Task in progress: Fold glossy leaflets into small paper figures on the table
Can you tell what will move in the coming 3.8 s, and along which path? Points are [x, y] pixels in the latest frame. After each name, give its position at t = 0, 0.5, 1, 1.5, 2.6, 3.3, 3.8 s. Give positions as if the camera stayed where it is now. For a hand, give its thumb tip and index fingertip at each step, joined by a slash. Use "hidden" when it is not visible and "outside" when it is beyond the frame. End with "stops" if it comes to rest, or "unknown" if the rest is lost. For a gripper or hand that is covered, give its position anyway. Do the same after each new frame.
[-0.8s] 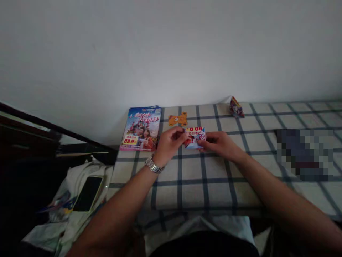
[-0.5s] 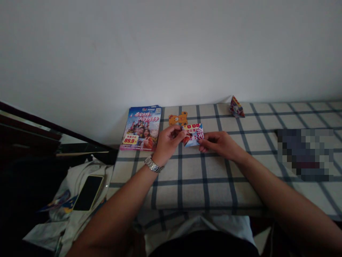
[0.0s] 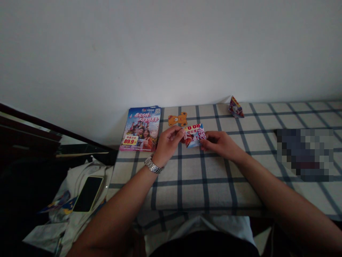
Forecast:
left hand: [186, 130]/[186, 137] [193, 136]/[192, 140] [192, 136]/[191, 138] [193, 138]/[191, 136] [190, 134]/[187, 137] [188, 133]/[186, 134] [188, 132]/[187, 132]
right hand: [200, 141]/[203, 148] [198, 141]/[197, 140] [198, 141]/[198, 142] [199, 140]/[198, 139] [202, 135]/[201, 139] [205, 131]/[201, 135] [205, 133]/[205, 134]

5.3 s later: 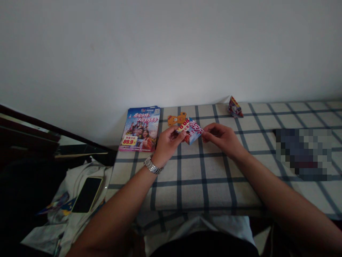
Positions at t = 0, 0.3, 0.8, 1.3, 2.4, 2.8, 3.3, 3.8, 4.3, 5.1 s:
folded glossy leaflet with red numerals: [191, 131] [191, 131] [191, 131] [193, 133] [193, 137] [194, 139] [193, 141] [193, 141] [193, 139] [193, 136]
left hand: [188, 133]/[186, 133] [188, 133]/[186, 133] [188, 133]/[186, 134] [190, 135]/[187, 137] [182, 139]/[190, 136] [181, 143]/[193, 138] [185, 144]/[194, 138] [189, 147]/[193, 141] [189, 145]/[193, 142] [189, 142]/[190, 141]
right hand: [203, 134]/[203, 134] [203, 133]/[203, 136] [204, 132]/[203, 137] [201, 137]/[201, 134] [204, 139]/[199, 137] [205, 138]/[197, 137] [201, 141]/[194, 139] [202, 142]/[193, 140] [200, 148]/[195, 144] [200, 141]/[196, 139]

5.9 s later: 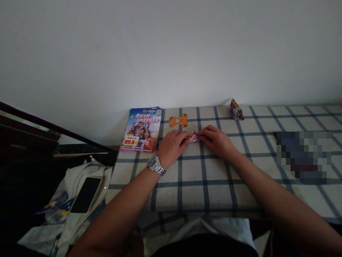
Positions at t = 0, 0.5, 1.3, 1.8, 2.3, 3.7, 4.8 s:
right hand: [200, 138]/[196, 136] [199, 139]/[196, 138] [197, 142]/[196, 135] [196, 143]/[197, 137] [196, 143]/[199, 137] [199, 139]/[199, 138] [200, 138]/[200, 137]

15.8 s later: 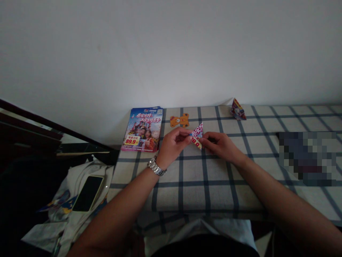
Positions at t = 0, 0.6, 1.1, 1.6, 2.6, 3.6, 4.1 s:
folded glossy leaflet with red numerals: [197, 136] [196, 136] [196, 140] [196, 145] [195, 144] [194, 141] [194, 140]
left hand: [194, 138]/[192, 134] [193, 139]/[191, 132] [196, 142]/[195, 134] [196, 144]/[195, 145] [195, 142]/[194, 142] [192, 138]/[192, 138] [192, 138]/[192, 138]
right hand: [199, 140]/[202, 147] [200, 140]/[200, 144] [202, 141]/[201, 142] [201, 144]/[200, 145] [199, 142]/[198, 144] [202, 138]/[200, 139] [201, 137]/[201, 140]

